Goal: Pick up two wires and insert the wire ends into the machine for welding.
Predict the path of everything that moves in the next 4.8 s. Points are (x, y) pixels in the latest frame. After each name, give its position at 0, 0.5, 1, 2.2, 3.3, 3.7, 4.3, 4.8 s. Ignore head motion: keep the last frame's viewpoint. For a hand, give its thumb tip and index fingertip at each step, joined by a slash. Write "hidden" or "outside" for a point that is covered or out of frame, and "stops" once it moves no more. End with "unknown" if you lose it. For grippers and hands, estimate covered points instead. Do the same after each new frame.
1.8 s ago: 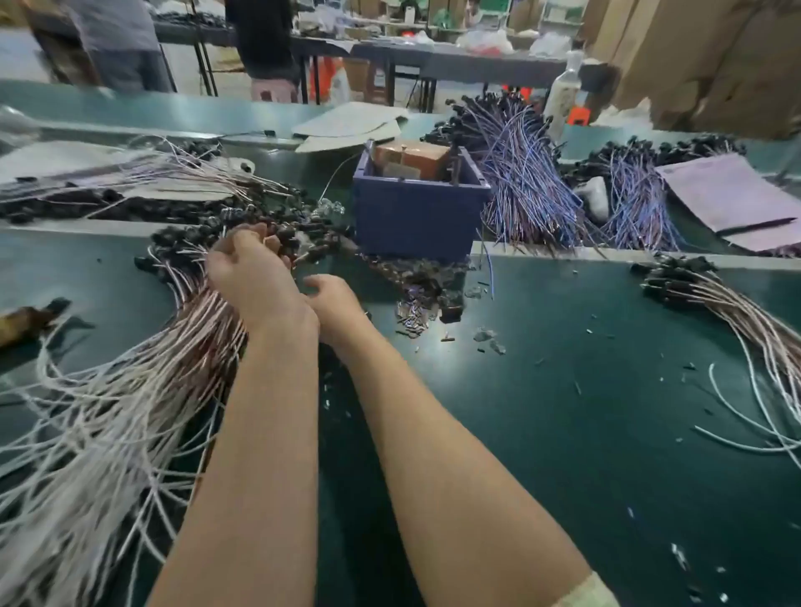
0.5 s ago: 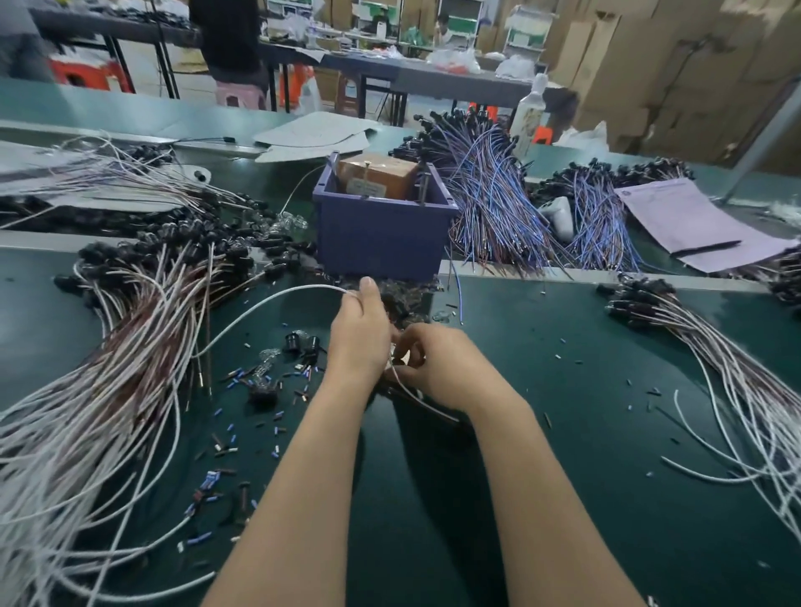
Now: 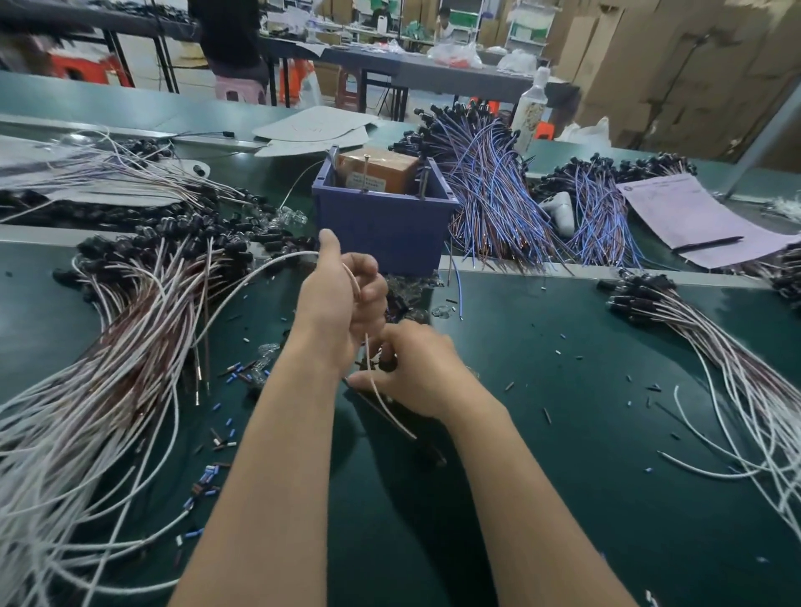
black lamp socket with white and brown wires: (372, 369) (362, 396) (400, 394) (369, 356) (408, 281) (399, 272) (397, 269) (395, 267)
left hand: (330, 225)/(376, 269) (426, 255)/(413, 322) (391, 291)/(389, 330) (325, 279)/(334, 272) (339, 248)/(339, 241) (339, 241)/(340, 230) (342, 242)/(337, 224) (337, 244)/(332, 226)
right hand: (340, 372)/(364, 355) (359, 367)/(371, 371) (432, 303)/(433, 295) (410, 303)/(398, 289) (430, 260)/(433, 236) (427, 259)/(432, 224) stops

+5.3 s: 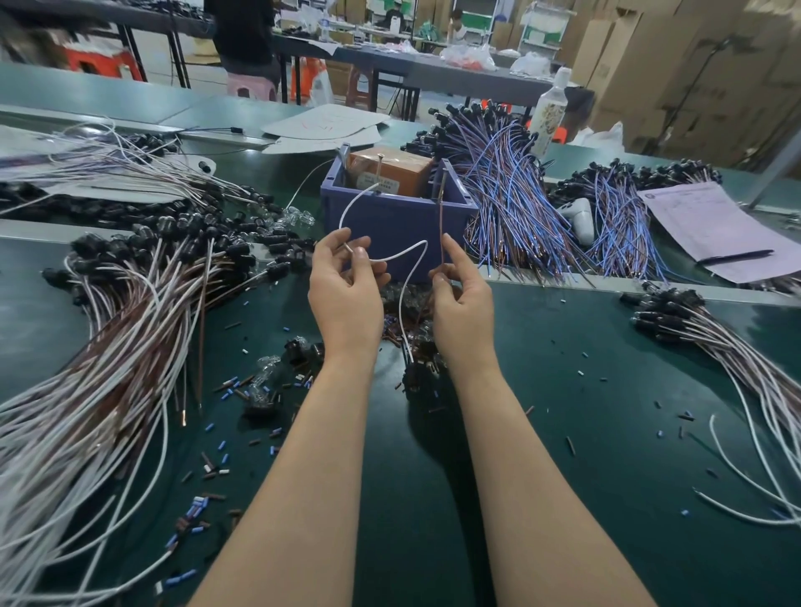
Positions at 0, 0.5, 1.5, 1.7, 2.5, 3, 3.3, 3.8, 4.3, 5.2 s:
left hand: (355, 253)/(350, 234) (353, 241)/(343, 220) (367, 237)/(359, 206) (352, 233)/(344, 203) (355, 237)/(344, 207) (362, 239)/(353, 209) (351, 238)/(342, 209) (362, 234)/(356, 202) (353, 240)/(346, 212) (360, 235)/(357, 202)

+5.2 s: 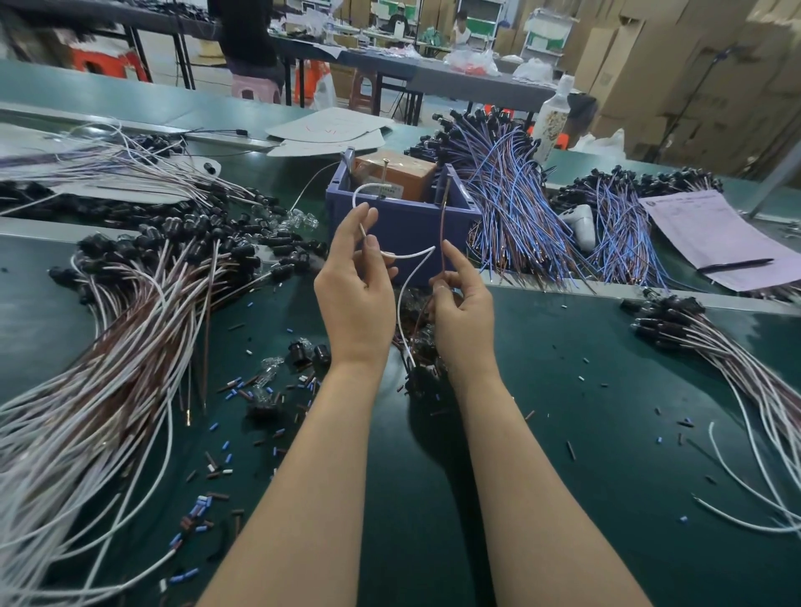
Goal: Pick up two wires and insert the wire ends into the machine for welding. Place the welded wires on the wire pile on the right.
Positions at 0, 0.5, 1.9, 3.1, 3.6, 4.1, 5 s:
black lamp socket with white and brown wires: (408, 280) (406, 280) (406, 279) (407, 281) (394, 284) (368, 294) (351, 329)
left hand: (365, 239)/(362, 206) (354, 239)/(349, 209) (356, 238)/(353, 209) (357, 239)/(354, 212) (331, 267)/(319, 242) (430, 311)/(445, 297) (434, 304)/(434, 315)
right hand: (441, 285)/(444, 242) (440, 283)/(444, 241) (440, 285)/(443, 241) (440, 283)/(445, 241) (466, 287)/(458, 279) (436, 310)/(439, 315) (447, 287)/(443, 317)

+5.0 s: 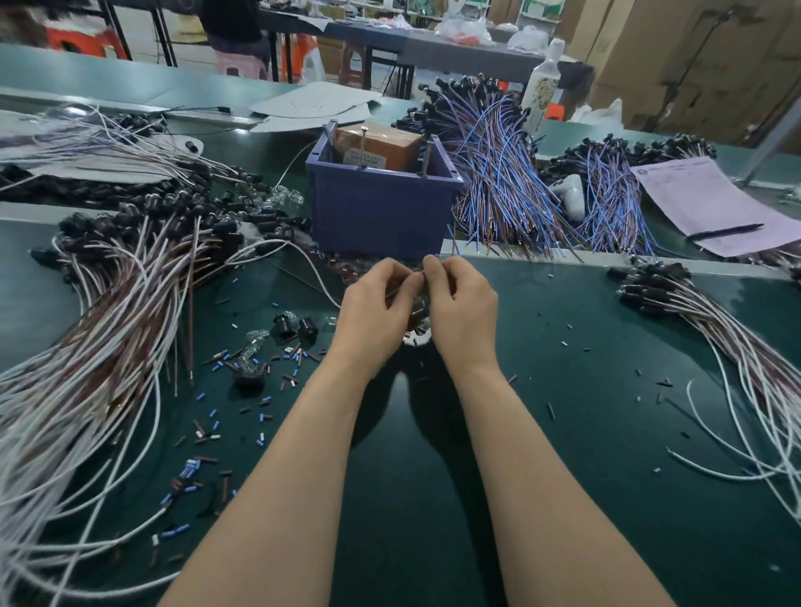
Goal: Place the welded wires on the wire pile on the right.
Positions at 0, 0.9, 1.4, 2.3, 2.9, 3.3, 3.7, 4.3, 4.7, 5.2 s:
black lamp socket with white and brown wires: (335, 300) (329, 300) (330, 259) (336, 266) (329, 278) (322, 282) (325, 300) (362, 256) (371, 248) (390, 242)
left hand: (417, 273)/(417, 285) (413, 274)/(406, 288) (384, 264)/(391, 244) (382, 269)/(391, 248) (387, 271)/(402, 246) (398, 269)/(403, 258) (404, 273)/(410, 262) (376, 240)/(392, 296) (371, 242)/(391, 246) (389, 264)/(408, 272)
right hand: (429, 256)/(426, 287) (453, 249)/(444, 275) (435, 285)/(427, 276) (399, 244)/(391, 228) (420, 249)/(410, 239) (418, 261)/(410, 254) (419, 266)/(412, 258) (467, 247)/(474, 251) (411, 240)/(412, 245) (389, 219)/(378, 219)

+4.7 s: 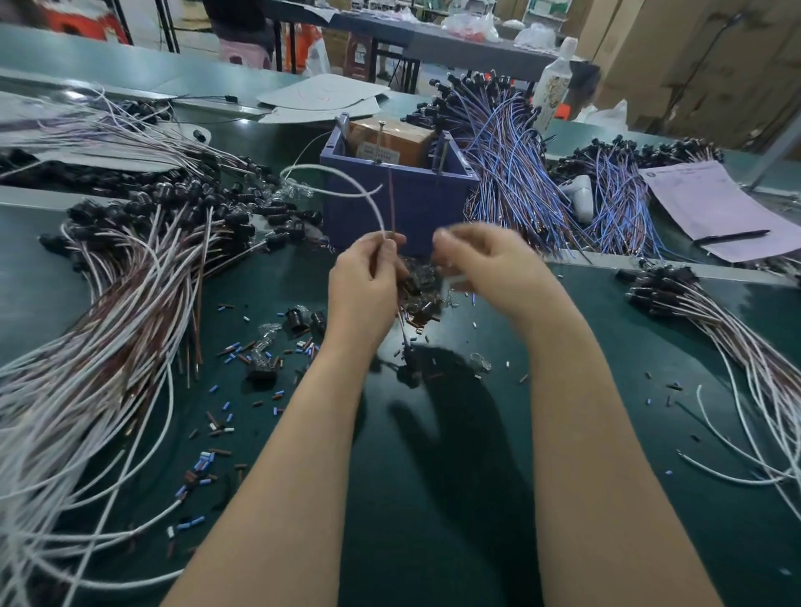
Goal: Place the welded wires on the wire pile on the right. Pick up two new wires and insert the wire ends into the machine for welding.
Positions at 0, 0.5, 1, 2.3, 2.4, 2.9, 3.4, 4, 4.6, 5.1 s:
black lamp socket with white and brown wires: (386, 244) (405, 239) (410, 293) (399, 246) (412, 257) (416, 320) (429, 353) (440, 311) (412, 294) (425, 287)
left hand: (386, 238)/(406, 243) (403, 261)/(421, 269) (324, 214)/(346, 231) (353, 242)/(354, 226) (377, 226)/(377, 201) (345, 226)/(343, 225) (350, 241)/(354, 232) (344, 240)/(348, 230) (336, 231)/(345, 209) (393, 233)/(393, 179)
right hand: (428, 237)/(428, 242) (405, 216)/(394, 215) (396, 287)/(391, 287) (440, 197)/(425, 198) (427, 206)/(410, 207) (468, 207)/(490, 186) (495, 278)/(490, 283) (431, 233)/(424, 233) (445, 224)/(440, 226) (432, 230)/(439, 209)

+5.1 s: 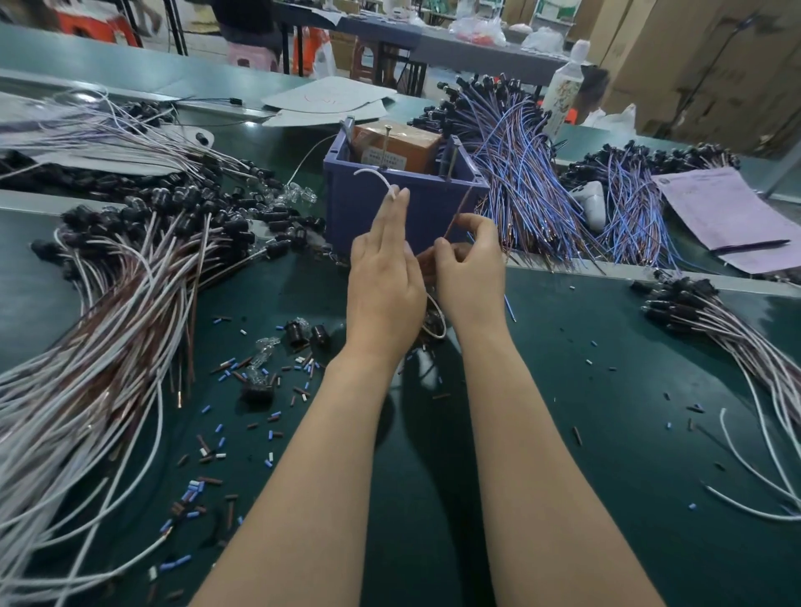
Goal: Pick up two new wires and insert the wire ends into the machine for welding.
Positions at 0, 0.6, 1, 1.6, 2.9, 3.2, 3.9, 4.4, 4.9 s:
black lamp socket with white and brown wires: (432, 300) (430, 303) (433, 304) (438, 306) (436, 338) (429, 356) (427, 341) (423, 351) (417, 350)
left hand: (399, 243)/(400, 186) (396, 243)/(412, 184) (402, 246)/(416, 191) (401, 250)/(416, 196) (411, 246)/(420, 252) (385, 289)/(401, 295) (418, 263)/(432, 277) (440, 269)/(445, 279) (433, 270)/(440, 283)
right hand: (440, 240)/(447, 218) (442, 247)/(448, 206) (442, 246)/(447, 208) (452, 233)/(454, 200) (447, 257)/(434, 268) (409, 309)/(419, 309) (455, 229)/(450, 243) (437, 248)/(436, 270) (435, 255)/(439, 277)

